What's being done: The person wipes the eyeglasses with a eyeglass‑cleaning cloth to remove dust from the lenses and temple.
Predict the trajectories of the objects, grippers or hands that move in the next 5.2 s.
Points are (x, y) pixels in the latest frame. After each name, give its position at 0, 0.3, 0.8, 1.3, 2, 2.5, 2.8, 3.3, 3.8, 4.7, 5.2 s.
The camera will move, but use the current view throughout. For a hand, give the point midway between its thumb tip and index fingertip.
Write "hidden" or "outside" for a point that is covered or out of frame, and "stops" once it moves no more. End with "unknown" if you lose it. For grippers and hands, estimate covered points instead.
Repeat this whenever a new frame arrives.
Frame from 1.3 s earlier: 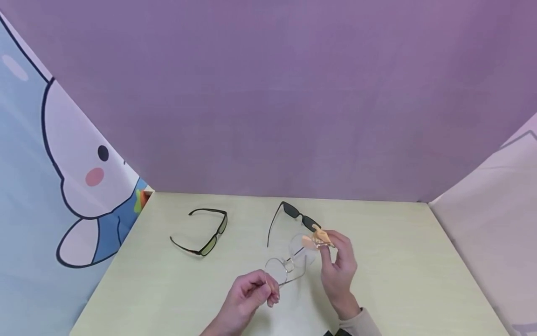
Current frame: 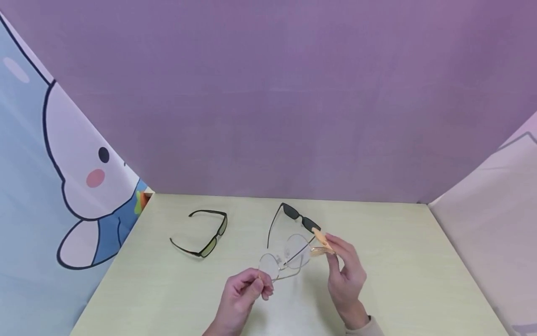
clear wire-frame eyeglasses: (283, 261) (282, 261) (282, 260) (284, 256) (294, 263) (291, 265) (288, 263) (283, 262) (270, 263) (243, 245) (244, 246)
orange cleaning cloth: (321, 244) (319, 245) (319, 246) (314, 249) (313, 251) (309, 253) (305, 251) (304, 251) (310, 251) (316, 261) (315, 262)
left hand: (264, 285) (265, 285) (265, 285) (265, 283) (270, 290) (270, 291) (269, 290) (262, 290) (251, 291) (222, 260) (224, 258)
right hand: (327, 247) (326, 248) (325, 251) (323, 247) (317, 243) (315, 246) (309, 246) (305, 248) (315, 250) (321, 256) (320, 259)

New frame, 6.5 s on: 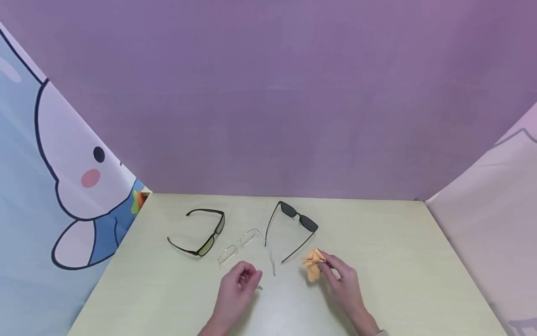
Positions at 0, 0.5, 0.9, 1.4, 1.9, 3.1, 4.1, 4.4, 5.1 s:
black dark-lens sunglasses: (298, 215) (298, 215) (298, 215) (298, 215) (297, 214) (315, 208) (312, 229) (316, 225) (313, 222)
orange cleaning cloth: (313, 264) (329, 257) (337, 256) (336, 257) (336, 258) (338, 252) (313, 248) (311, 252) (313, 245)
left hand: (258, 275) (297, 252) (304, 232) (315, 230) (317, 229) (294, 225) (289, 256) stops
right hand: (319, 260) (332, 254) (342, 253) (342, 254) (343, 255) (345, 248) (309, 243) stops

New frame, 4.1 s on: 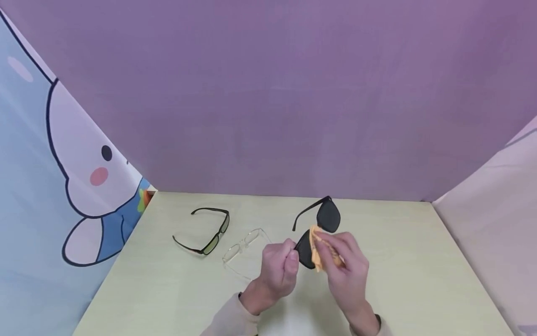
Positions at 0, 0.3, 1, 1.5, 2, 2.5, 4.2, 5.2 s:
orange cleaning cloth: (319, 248) (316, 252) (319, 246) (311, 254) (309, 258) (330, 253) (304, 261) (306, 257)
right hand: (314, 243) (313, 247) (314, 244) (311, 249) (308, 255) (328, 245) (302, 258) (303, 254)

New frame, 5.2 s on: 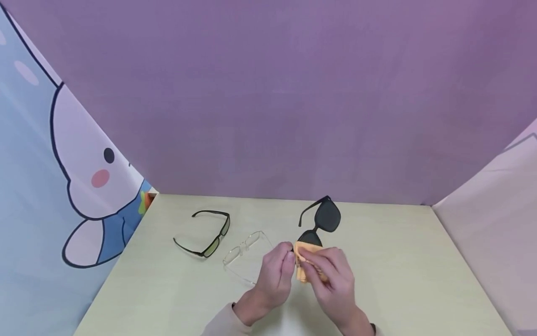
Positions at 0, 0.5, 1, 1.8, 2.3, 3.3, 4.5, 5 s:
black dark-lens sunglasses: (316, 229) (304, 222) (308, 231) (312, 234) (311, 233) (316, 234) (312, 237) (309, 233)
orange cleaning cloth: (306, 259) (330, 240) (332, 232) (329, 226) (328, 224) (341, 222) (337, 229) (328, 233)
left hand: (294, 256) (282, 249) (281, 255) (286, 262) stops
right hand: (303, 256) (331, 231) (330, 225) (324, 221) (323, 219) (339, 215) (336, 227) (328, 232)

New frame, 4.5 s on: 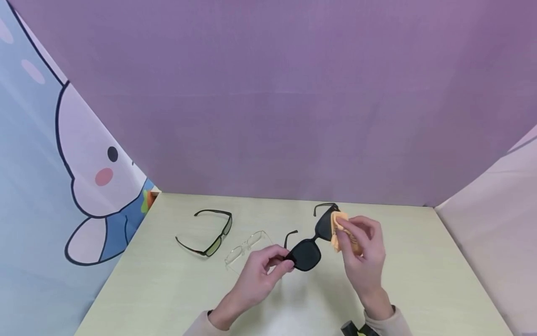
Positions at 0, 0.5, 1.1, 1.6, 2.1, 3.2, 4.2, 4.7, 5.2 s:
black dark-lens sunglasses: (315, 238) (311, 234) (315, 239) (318, 245) (317, 242) (319, 252) (317, 251) (312, 247) (308, 250)
orange cleaning cloth: (340, 230) (330, 234) (326, 238) (334, 236) (311, 255) (298, 269) (293, 265) (295, 266) (293, 272)
left hand: (294, 264) (290, 262) (293, 268) (295, 273) (290, 267) (290, 275) (285, 272) (280, 269) (281, 274)
right hand: (338, 228) (330, 233) (327, 240) (331, 237) (307, 255) (292, 264) (288, 261) (288, 266) (285, 267)

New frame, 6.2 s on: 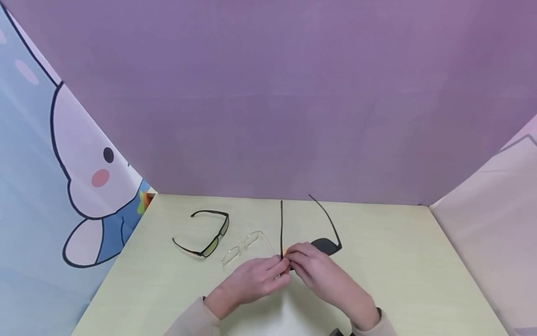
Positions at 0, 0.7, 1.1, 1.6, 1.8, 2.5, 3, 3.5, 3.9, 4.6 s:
black dark-lens sunglasses: (311, 251) (311, 256) (311, 259) (308, 260) (305, 260) (305, 259) (304, 263) (304, 266) (303, 258) (303, 263)
orange cleaning cloth: (288, 257) (292, 258) (290, 259) (301, 269) (312, 252) (315, 253) (312, 254) (313, 255) (315, 241) (313, 250)
right hand: (286, 261) (289, 267) (285, 267) (297, 269) (309, 255) (309, 251) (310, 254) (311, 256) (317, 245) (311, 250)

